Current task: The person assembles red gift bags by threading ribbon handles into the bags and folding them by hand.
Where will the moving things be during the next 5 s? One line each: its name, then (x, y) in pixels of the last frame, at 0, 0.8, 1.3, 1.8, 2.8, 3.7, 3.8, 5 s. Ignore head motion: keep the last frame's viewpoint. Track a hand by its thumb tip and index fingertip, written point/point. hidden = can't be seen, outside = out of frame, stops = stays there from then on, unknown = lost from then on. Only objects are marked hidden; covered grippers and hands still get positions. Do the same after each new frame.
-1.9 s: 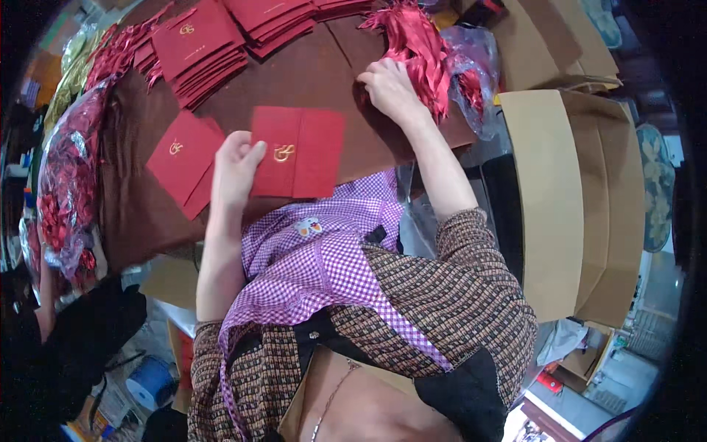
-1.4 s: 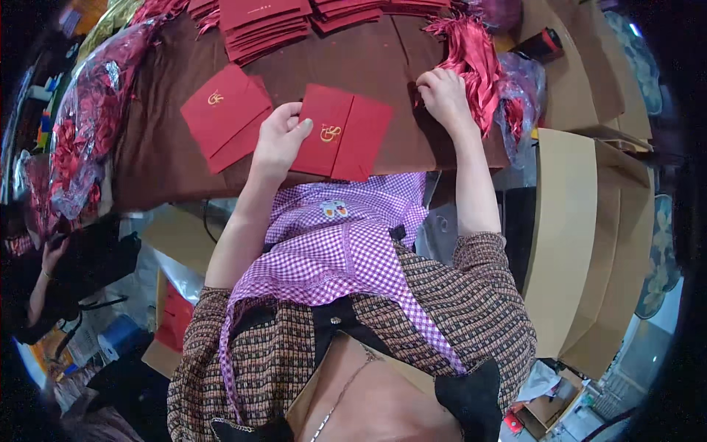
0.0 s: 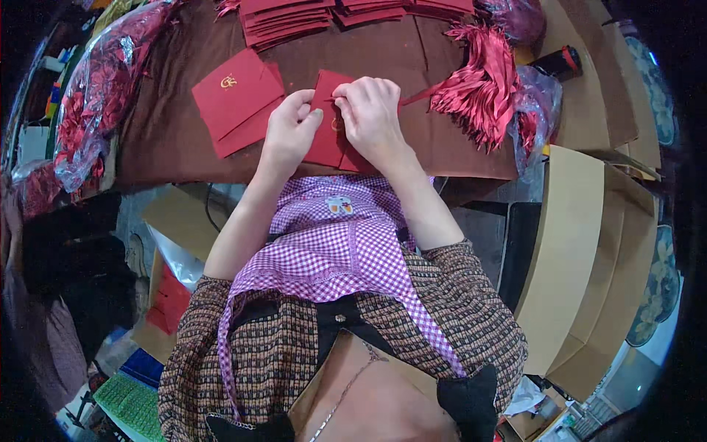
red gift bag with gold logo: (337, 125) (344, 138) (345, 135) (346, 151) (339, 155) (332, 172) (331, 171) (353, 146)
red satin ribbon handle: (413, 98) (413, 104) (412, 102) (414, 106) (411, 106) hidden hidden (335, 100)
left hand: (320, 110)/(322, 94) (327, 110)/(324, 92) (333, 106)/(335, 91) (328, 108)/(328, 108) (323, 119)/(323, 113) (326, 129)/(326, 125) (326, 129)/(325, 125) (279, 103)/(279, 92)
right hand: (342, 101)/(341, 94) (344, 96)/(349, 95) (345, 88)/(352, 90) (347, 106)/(352, 106) (346, 120)/(351, 115) (339, 127)/(332, 116) (339, 128)/(331, 117) (357, 98)/(357, 96)

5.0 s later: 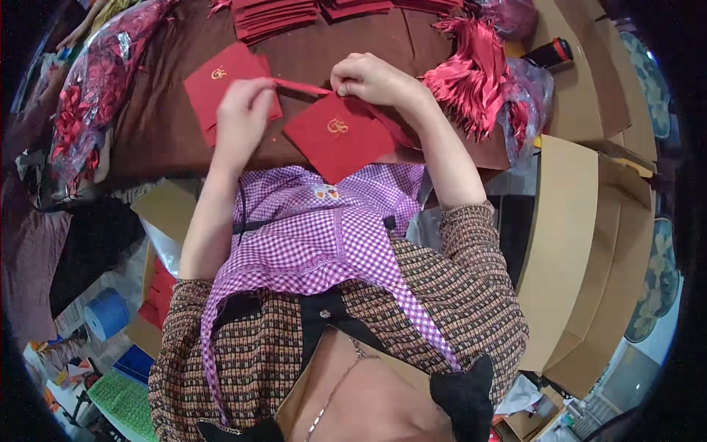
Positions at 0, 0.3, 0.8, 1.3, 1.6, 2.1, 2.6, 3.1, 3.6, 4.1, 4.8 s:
red gift bag with gold logo: (339, 136) (342, 137) (341, 118) (346, 121) (345, 121) (348, 123) (341, 116) (339, 116) (340, 109) (338, 105) (350, 97)
red satin ribbon handle: (320, 91) (315, 94) (335, 80) (336, 90) (333, 88) (341, 87) (322, 83) stops
left hand: (266, 94)/(266, 84) (300, 127)/(296, 117) (293, 121)/(287, 117) (306, 123)/(301, 119) (307, 119)/(301, 116) (310, 121)/(305, 118) (297, 119)/(297, 113) (300, 127)/(300, 118) (300, 126)/(302, 118) (302, 127)/(302, 118) (306, 120)/(309, 113)
right hand: (343, 89)/(343, 87) (339, 87)/(335, 84) (426, 120)/(428, 108) (422, 109)/(423, 109) (429, 89)/(430, 87) (411, 62)/(407, 58) (384, 83)/(388, 50) (335, 123)/(331, 114) (323, 125)/(327, 122) (319, 127)/(325, 125) (323, 121)/(329, 126)

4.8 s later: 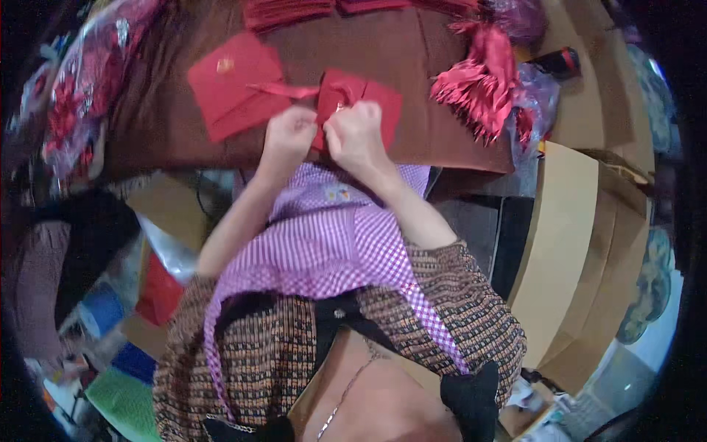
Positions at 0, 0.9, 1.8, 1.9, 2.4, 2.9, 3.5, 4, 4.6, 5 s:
red gift bag with gold logo: (356, 104) (349, 116) (351, 114) (348, 111) (340, 119) (348, 124) (355, 166) (358, 169) (361, 148) (340, 141)
red satin ribbon handle: (329, 88) (319, 97) (318, 101) (314, 99) (307, 109) (312, 114) (317, 117) (322, 120) (324, 103) (317, 97)
left hand: (310, 127)/(312, 119) (305, 130)/(303, 126) (318, 139)/(332, 127) (320, 138)/(332, 126) (327, 140)/(327, 137) (332, 149)/(336, 142) (320, 149)/(323, 146) (319, 149)/(320, 144) (259, 112)/(265, 104) (298, 121)/(310, 112)
right hand: (329, 129)/(334, 133) (319, 141)/(326, 141) (340, 135)/(343, 134) (345, 133)/(348, 132) (344, 139)/(350, 136) (346, 147)/(351, 143) (347, 141)/(335, 136) (342, 141)/(339, 141) (359, 112)/(356, 110) (368, 119)/(366, 97)

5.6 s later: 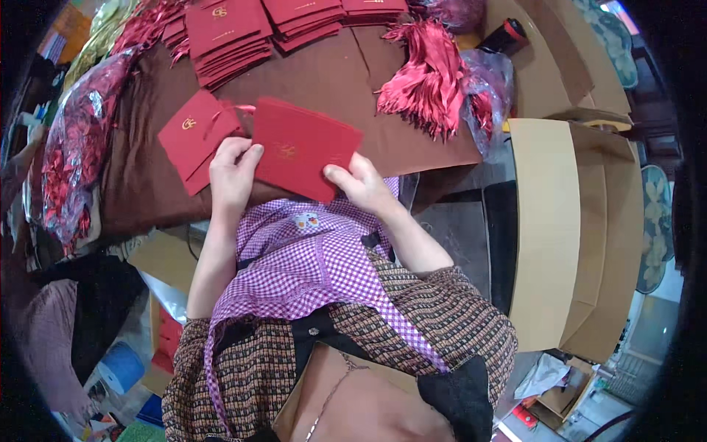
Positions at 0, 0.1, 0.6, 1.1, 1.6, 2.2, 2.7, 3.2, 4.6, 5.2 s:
red gift bag with gold logo: (305, 149) (295, 147) (288, 151) (290, 157) (289, 160) (287, 165) (288, 168) (287, 167) (304, 185) (316, 172)
red satin ribbon handle: (241, 109) (231, 115) (241, 121) (244, 126) (242, 122) (245, 124) (243, 128) (241, 127) (253, 143) (270, 132)
red satin ribbon handle: hidden hidden hidden hidden (353, 109) (347, 107) (349, 113) (348, 113) (337, 161) (251, 143)
left hand: (257, 150)/(252, 148) (251, 153)/(246, 154) (259, 151)/(260, 140) (260, 154)/(257, 143) (260, 150)/(257, 139) (264, 150)/(259, 137) (266, 152)/(260, 137) (264, 151)/(259, 137) (281, 157)/(279, 153) (210, 146)/(214, 143)
right hand: (328, 169)/(319, 150) (337, 146)/(329, 131) (384, 93)/(384, 87) (376, 78)/(374, 75) (291, 130)/(287, 123) (278, 139)/(276, 134) (279, 139)/(280, 132) (277, 137)/(278, 130) (289, 147)/(287, 142) (304, 130)/(299, 127)

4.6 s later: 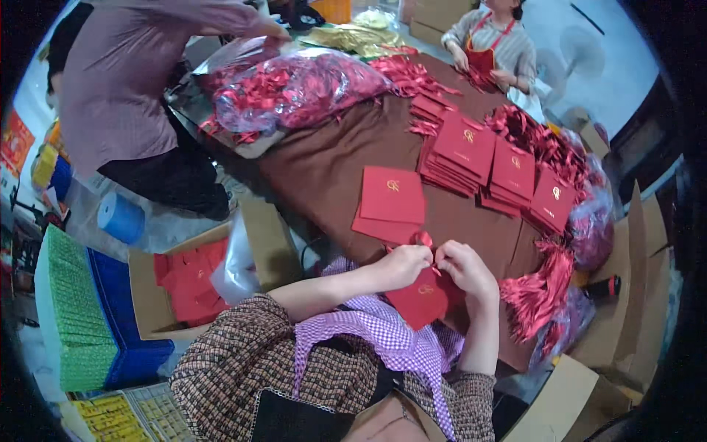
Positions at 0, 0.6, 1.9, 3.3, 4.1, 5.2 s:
red gift bag with gold logo: (424, 294) (434, 292) (442, 285) (442, 284) (433, 278) (440, 278)
red satin ribbon handle: (422, 239) (433, 242) (442, 231) (439, 228) stops
red satin ribbon handle: (458, 298) (418, 236) (438, 249) (424, 241) stops
left hand: (428, 264)/(427, 261) (393, 210)/(395, 211) (408, 256)/(410, 249) (425, 268)/(418, 263) (413, 264)/(410, 255) (414, 268)/(415, 260)
right hand: (441, 264)/(443, 260) (452, 261)/(452, 257) (491, 255)/(491, 246) (473, 257)/(470, 253) (469, 265)/(472, 248) (431, 279)/(433, 273)

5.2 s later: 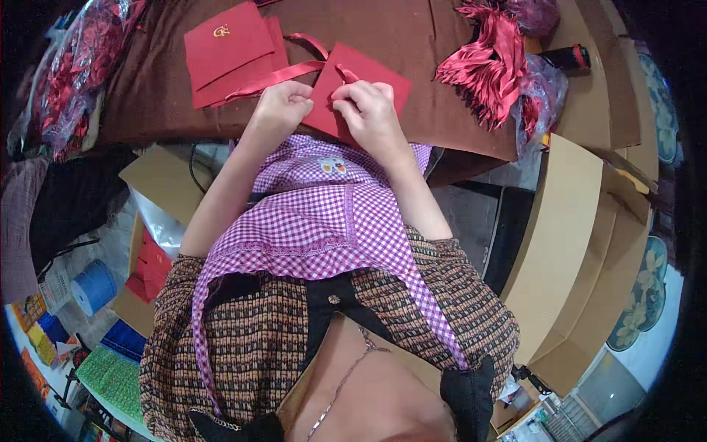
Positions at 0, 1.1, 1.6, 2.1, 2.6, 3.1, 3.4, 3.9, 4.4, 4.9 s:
red gift bag with gold logo: (353, 95) (357, 87) (357, 89) (360, 90) (368, 100) (364, 91) (362, 94) (359, 101) (356, 137) (356, 139)
red satin ribbon handle: (310, 42) (307, 40) (308, 47) (308, 51) (316, 54) (304, 52) (305, 51) (307, 51) (319, 56) (324, 59)
red satin ribbon handle: (309, 67) (306, 63) (293, 77) (296, 76) (300, 85) (302, 79) (305, 79) stops
left hand: (313, 102)/(311, 92) (313, 99)/(312, 92) (320, 103)/(326, 99) (322, 111)/(334, 99) (331, 118)/(337, 109) (320, 120)/(326, 109) (322, 117)/(326, 111) (316, 109)/(316, 109) (316, 113)/(317, 112) (314, 119)/(314, 119)
right hand: (339, 104)/(337, 95) (328, 106)/(334, 103) (339, 111)/(338, 106) (341, 108)/(342, 103) (346, 111)/(351, 109) (341, 107)/(344, 105) (342, 108)/(346, 105) (344, 116)/(342, 108) (337, 102)/(330, 96) (334, 110)/(333, 107)

